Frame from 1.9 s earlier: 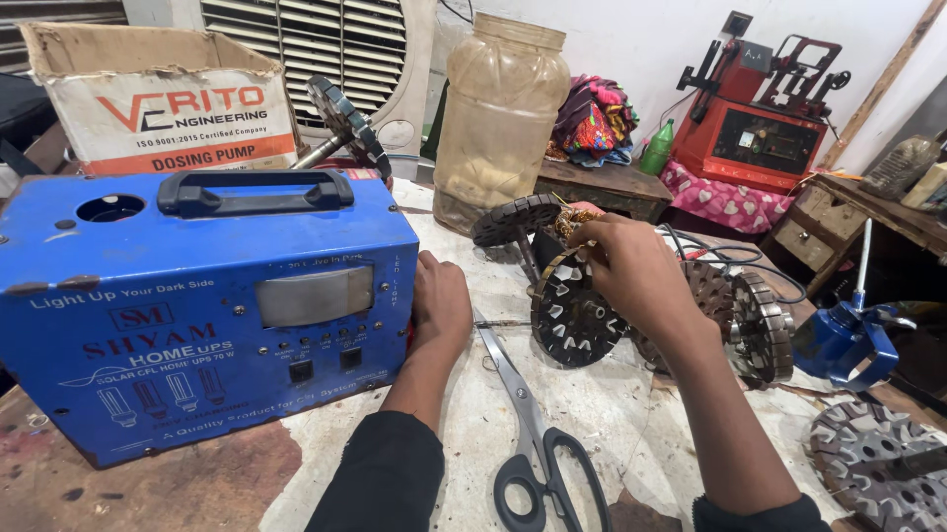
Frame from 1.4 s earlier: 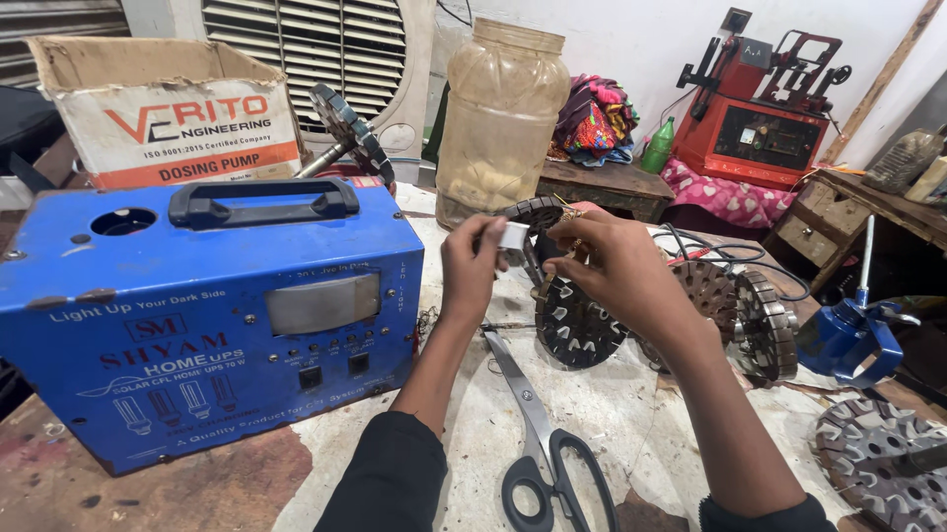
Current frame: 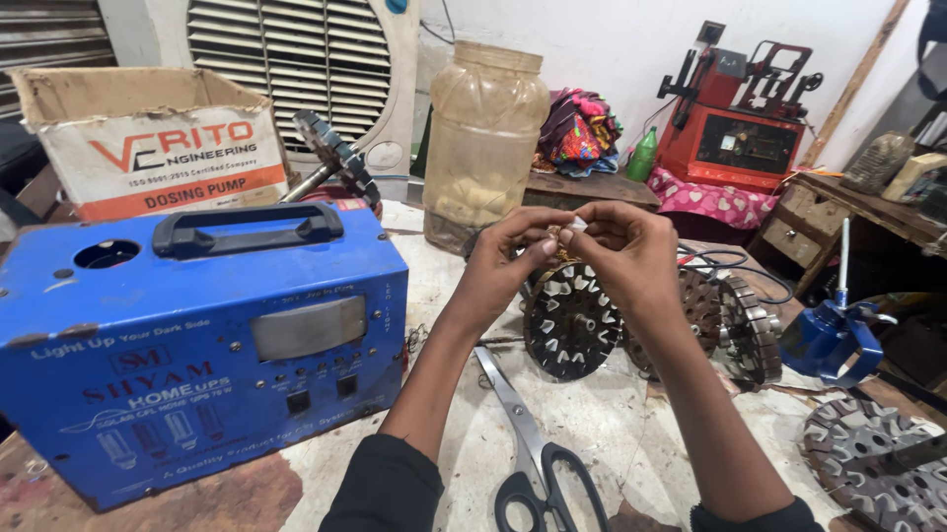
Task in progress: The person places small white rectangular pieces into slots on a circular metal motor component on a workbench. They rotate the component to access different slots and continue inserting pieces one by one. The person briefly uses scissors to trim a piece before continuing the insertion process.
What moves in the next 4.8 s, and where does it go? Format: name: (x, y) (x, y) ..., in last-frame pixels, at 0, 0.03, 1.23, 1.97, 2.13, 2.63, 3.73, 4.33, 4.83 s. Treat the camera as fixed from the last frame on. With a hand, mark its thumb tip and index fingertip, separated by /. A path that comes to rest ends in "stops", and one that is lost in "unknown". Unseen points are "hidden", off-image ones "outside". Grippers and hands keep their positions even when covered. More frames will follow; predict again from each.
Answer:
round slotted metal stator with white inserts: (571, 321) (571, 321) (571, 321) (571, 321) (572, 320) (541, 323) (532, 324) stops
small white insulation paper piece: (577, 225) (576, 223) (575, 226) (582, 246) (585, 251) (552, 266) (525, 259) stops
left hand: (557, 246)/(568, 221) (559, 247)/(567, 219) (556, 235)/(557, 225) (538, 265)/(530, 272) (538, 335)/(522, 321) (518, 281)/(506, 286) (521, 255)/(531, 270) (523, 258)/(532, 271) (522, 254)/(539, 270)
right hand: (566, 233)/(569, 221) (566, 233)/(569, 222) (566, 230)/(574, 215) (586, 248)/(588, 241) (592, 251)/(594, 246) (560, 265)/(562, 262) (544, 270)/(544, 258) (544, 269)/(547, 259) (548, 269)/(554, 247)

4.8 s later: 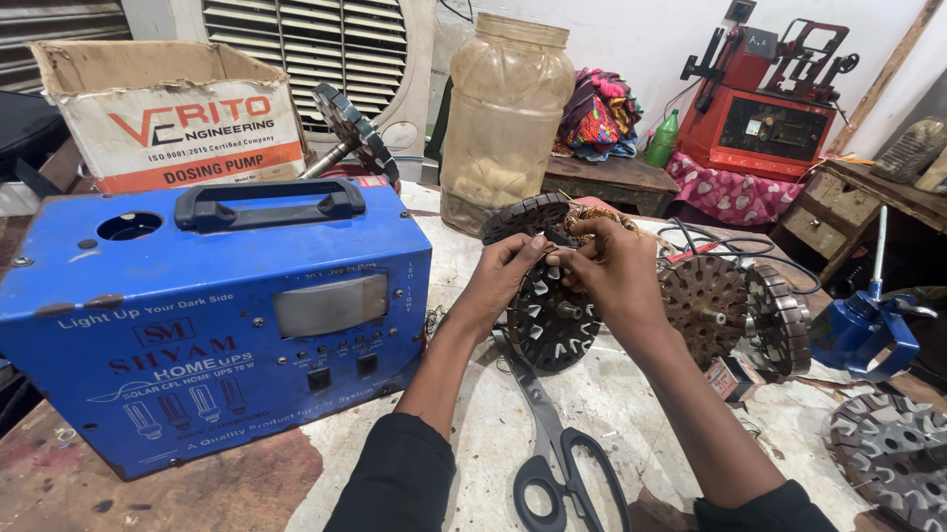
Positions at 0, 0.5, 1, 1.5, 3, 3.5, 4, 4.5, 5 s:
left hand: (540, 238)/(557, 255) (574, 268)/(545, 254) (569, 261)/(541, 252) (564, 261)/(544, 263) (540, 243)/(553, 254) (540, 245)/(549, 252) (543, 246)/(550, 252) (541, 248)/(551, 252) (578, 257)/(559, 248)
right hand: (566, 254)/(573, 231) (555, 303)/(576, 201) (543, 312)/(551, 245) (545, 313)/(554, 247) (565, 247)/(551, 247) (569, 252)/(551, 246) (569, 248)/(553, 248) (569, 250)/(551, 249) (583, 239)/(587, 246)

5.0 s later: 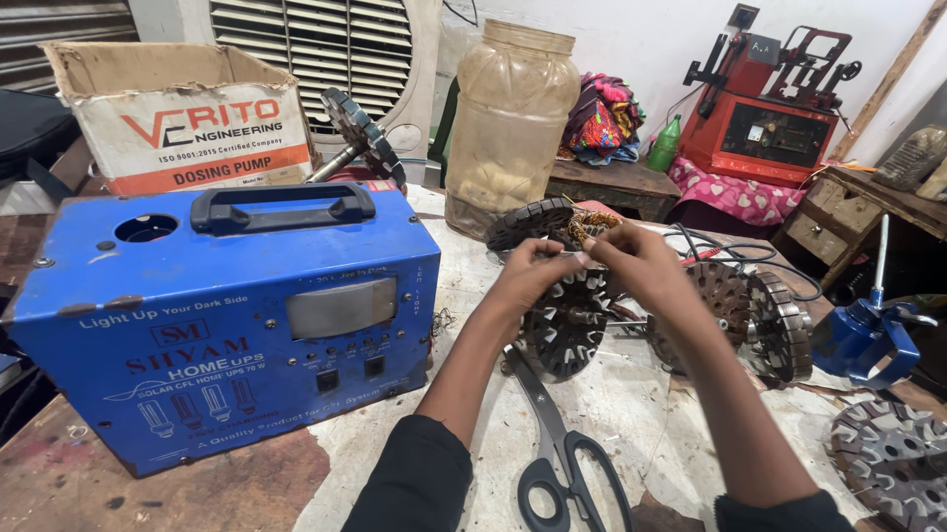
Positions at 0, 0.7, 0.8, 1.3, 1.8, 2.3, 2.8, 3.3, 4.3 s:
round slotted metal stator with white inserts: (565, 318) (492, 240) (492, 234) (490, 234) (487, 228) (467, 237) (463, 235) (461, 234) (469, 236)
large black-handled scissors: (553, 436) (547, 432) (545, 429) (575, 373) (577, 372) (568, 367) (567, 369) (561, 359) (660, 241)
left hand: (580, 261)/(562, 252) (506, 227)/(480, 230) (506, 225)/(478, 225) (499, 219)/(470, 195) (493, 226)/(474, 209) (468, 216)/(453, 219) (461, 214)/(449, 218) (455, 212)/(445, 217) (457, 214)/(453, 210)
right hand: (586, 244)/(590, 250) (557, 477)/(566, 400) (562, 465)/(565, 379) (592, 413)/(584, 355) (619, 430)/(577, 360) (613, 410)/(581, 359) (622, 417)/(565, 350) (622, 391)/(558, 346) (727, 272)/(726, 227)

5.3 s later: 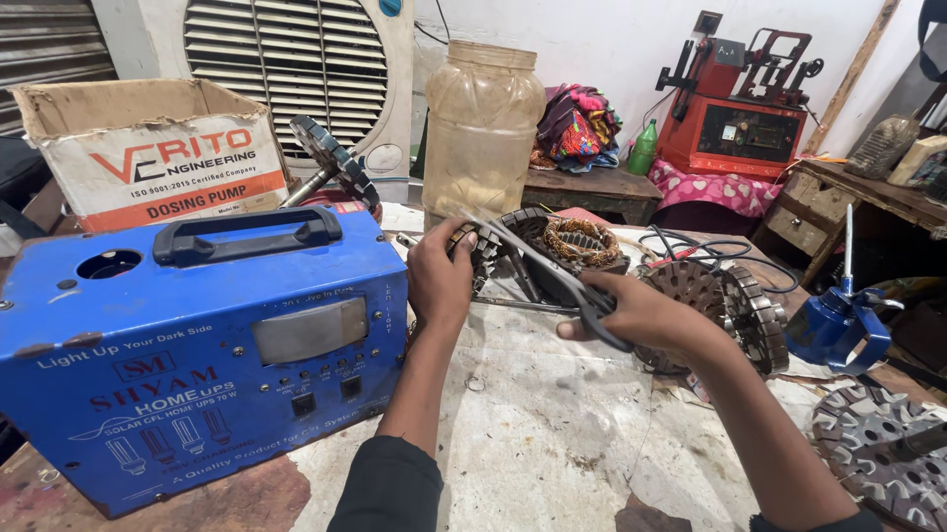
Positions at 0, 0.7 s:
left hand: (471, 236)/(462, 219) (494, 245)/(480, 232)
right hand: (561, 337)/(580, 281) (565, 345)/(585, 299)

